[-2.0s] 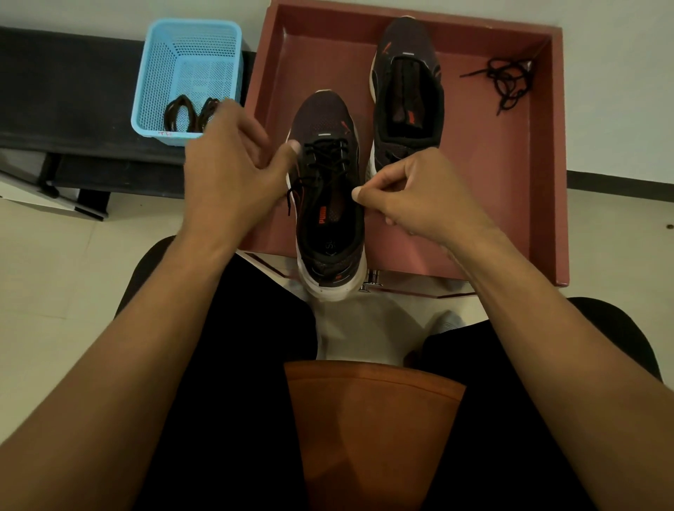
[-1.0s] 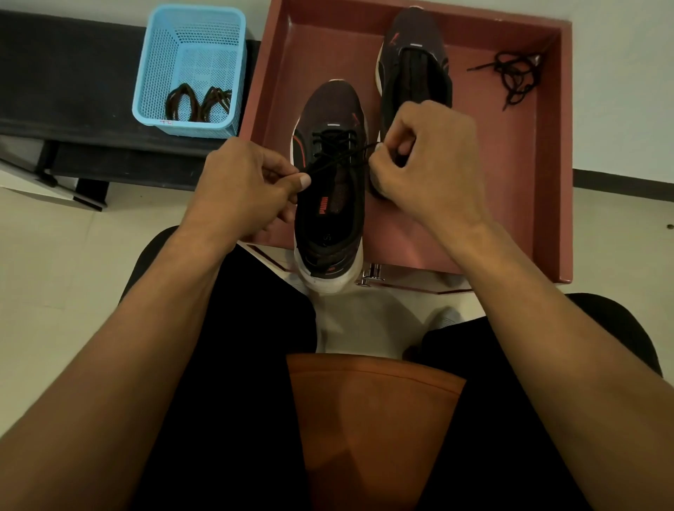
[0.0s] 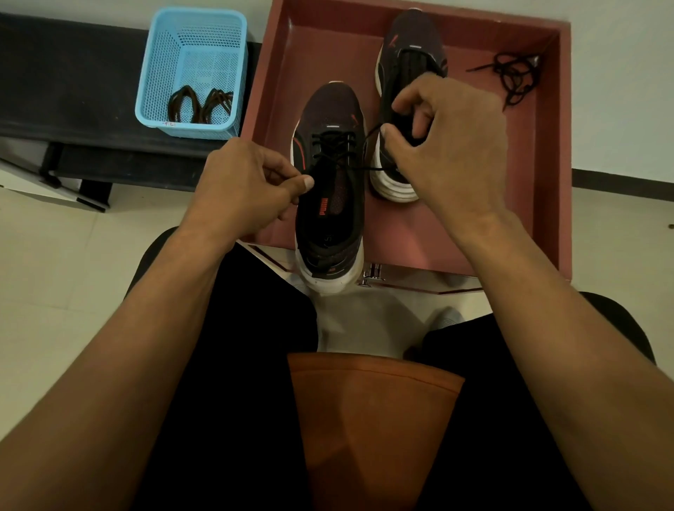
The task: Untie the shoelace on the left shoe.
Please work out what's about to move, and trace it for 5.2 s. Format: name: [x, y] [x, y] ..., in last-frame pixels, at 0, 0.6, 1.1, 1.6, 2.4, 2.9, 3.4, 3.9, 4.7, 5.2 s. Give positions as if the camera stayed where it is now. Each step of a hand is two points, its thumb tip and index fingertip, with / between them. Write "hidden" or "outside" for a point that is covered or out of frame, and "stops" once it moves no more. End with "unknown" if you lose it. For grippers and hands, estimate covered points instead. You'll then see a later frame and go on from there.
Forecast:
dark sneaker with white sole: [330, 190] [331, 190] [331, 192] [333, 193] [332, 194] [331, 195] [332, 199] [330, 202] stops
black shoelace: [344, 149] [344, 151] [312, 150] [344, 154] [323, 151] [320, 161] [337, 155] [317, 165] [342, 159] [344, 158]
left hand: [314, 178]/[305, 188] [346, 170]/[343, 151] [277, 125]/[270, 132] [351, 168]/[345, 156] [318, 151]/[295, 160] [314, 177]/[306, 180] [310, 177]/[302, 182] [314, 179]/[302, 188] [313, 186]/[297, 187] [338, 169]/[342, 152]
right hand: [383, 117]/[395, 110] [348, 165]/[353, 171] [363, 164]/[365, 170] [359, 164]/[360, 170] [358, 167]/[359, 175] [332, 177]/[331, 158] [378, 139]/[386, 141] [318, 179]/[330, 172] [402, 135]/[420, 100] [332, 189]/[351, 167]

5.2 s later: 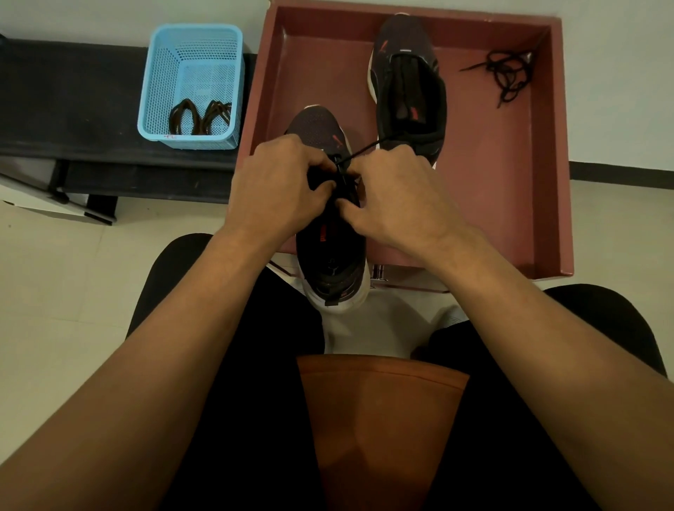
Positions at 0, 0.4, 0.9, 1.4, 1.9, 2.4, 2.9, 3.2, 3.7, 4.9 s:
black shoelace: [341, 162] [338, 163] [339, 171] [327, 164] [303, 166] [338, 165] [304, 163] [303, 156] [305, 159] [338, 157]
left hand: [336, 173]/[339, 156] [320, 164]/[315, 164] [332, 171]/[339, 157] [306, 152]/[299, 154] [271, 147]/[266, 121] [331, 164]/[326, 159] [289, 151]/[277, 159] [339, 165]/[310, 183] [313, 165]/[304, 176] [307, 171]/[300, 179]
right hand: [331, 193]/[348, 171] [348, 176]/[356, 195] [353, 178]/[357, 193] [355, 177]/[357, 195] [356, 179]/[359, 195] [355, 177]/[360, 194] [358, 180]/[364, 195] [349, 182]/[342, 157] [349, 153]/[355, 154] [420, 90]/[423, 92]

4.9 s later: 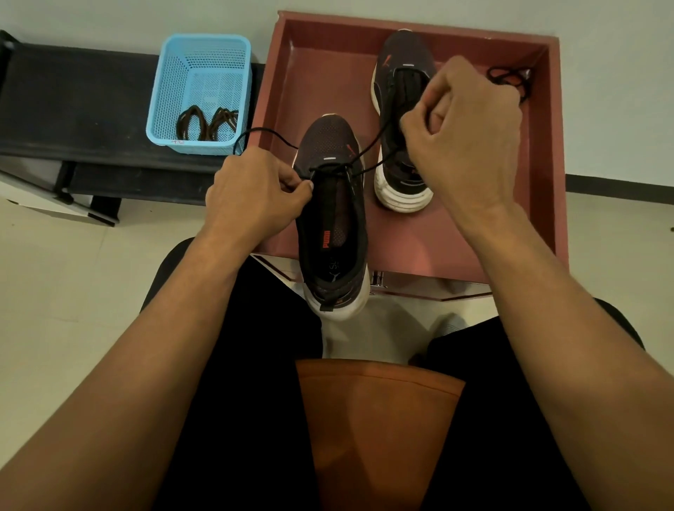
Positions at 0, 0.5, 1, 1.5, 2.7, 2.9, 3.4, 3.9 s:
black shoelace: [342, 165] [331, 166] [350, 169] [341, 164] [349, 173] [345, 174] [300, 164] [313, 160]
left hand: [311, 177]/[304, 185] [324, 181]/[326, 170] [347, 173]/[342, 165] [334, 171]/[340, 158] [353, 175]/[348, 164] [346, 171]/[339, 164] [253, 125]/[250, 126] [328, 174]/[303, 182]
right hand: [423, 103]/[425, 105] [339, 170]/[364, 175] [343, 174]/[358, 186] [359, 172]/[362, 190] [357, 176]/[360, 190] [358, 177]/[361, 192] [364, 177]/[366, 192] [337, 176]/[328, 159]

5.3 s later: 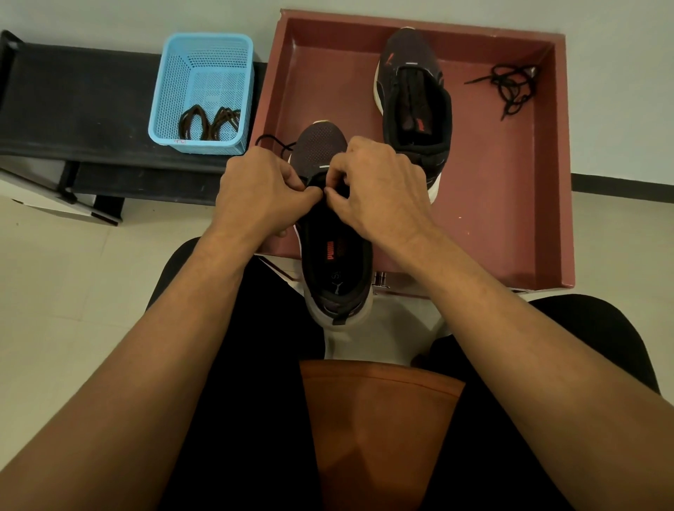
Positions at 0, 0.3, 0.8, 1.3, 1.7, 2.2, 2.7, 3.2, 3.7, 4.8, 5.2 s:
black shoelace: [317, 177] [323, 177] [347, 168] [325, 176] [338, 173] [372, 169] [364, 153] [361, 158] [312, 168] [340, 172] [339, 174]
left hand: [314, 184]/[306, 195] [313, 185]/[307, 195] [313, 185]/[308, 196] [315, 185]/[308, 198] [317, 184]/[310, 196] [315, 186]/[306, 198] [330, 190]/[330, 178] [346, 174]/[339, 162] [292, 153]/[289, 155] [337, 173]/[334, 157] [333, 165]/[326, 162]
right hand: [321, 182]/[329, 177] [338, 176]/[348, 174] [344, 176]/[347, 157] [331, 171]/[334, 169] [346, 160]/[348, 159] [482, 69]/[485, 70] [362, 155]/[373, 158] [341, 183]/[358, 188] [347, 178]/[354, 187] stops

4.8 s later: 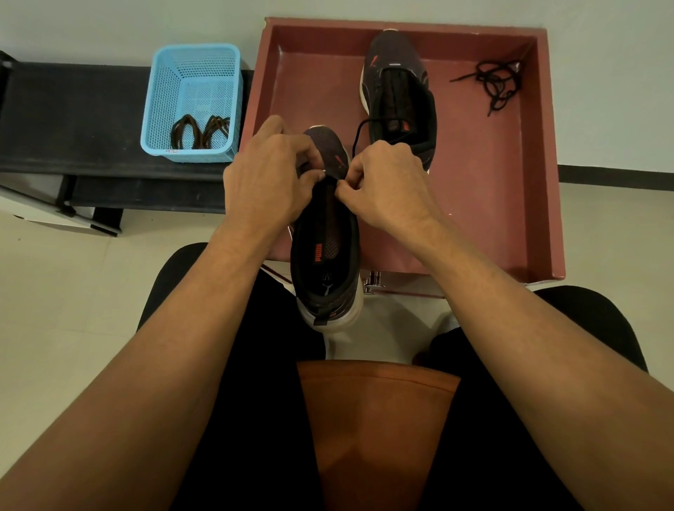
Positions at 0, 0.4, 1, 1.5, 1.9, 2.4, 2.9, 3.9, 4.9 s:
black shoelace: [329, 175] [328, 177] [335, 173] [328, 174] [293, 165] [328, 177] [285, 167] [304, 170] [292, 159]
left hand: [326, 176]/[322, 161] [321, 169]/[314, 165] [334, 182]/[338, 162] [318, 164]/[312, 161] [263, 150]/[255, 144] [323, 176]/[330, 169] [253, 152]/[252, 154] [300, 162]/[300, 157] [324, 187]/[298, 194]
right hand: [339, 181]/[345, 189] [338, 182]/[345, 189] [336, 181]/[345, 188] [340, 182]/[345, 189] [341, 181]/[345, 189] [339, 182]/[344, 186] [340, 182]/[346, 190] [338, 180]/[345, 187] [330, 180]/[330, 172]

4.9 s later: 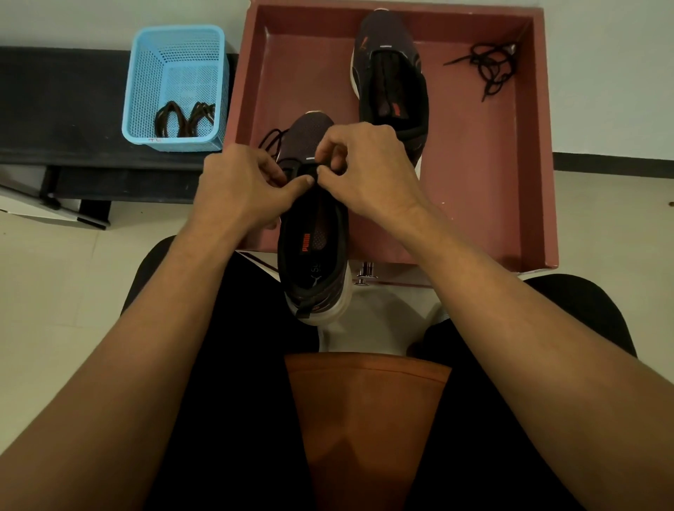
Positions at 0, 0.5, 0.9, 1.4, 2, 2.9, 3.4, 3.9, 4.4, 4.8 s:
black shoelace: [277, 145] [280, 156] [304, 111] [286, 147] [293, 145] [309, 138] [300, 139] [334, 136] [304, 140] [294, 106]
left hand: [311, 175]/[285, 183] [294, 176]/[286, 175] [295, 177]/[287, 173] [294, 175]/[287, 173] [298, 176]/[291, 177] [296, 177]/[288, 175] [296, 178]/[289, 175] [307, 158]/[289, 165] [274, 155]/[274, 147] [275, 111]/[266, 108]
right hand: [317, 167]/[318, 159] [299, 159]/[295, 155] [352, 84]/[343, 85] [313, 160]/[303, 158] [318, 149]/[320, 149] [335, 129]/[321, 122] [319, 146]/[319, 147] [364, 102]/[352, 91] [343, 154]/[327, 144] [320, 125]/[315, 95]

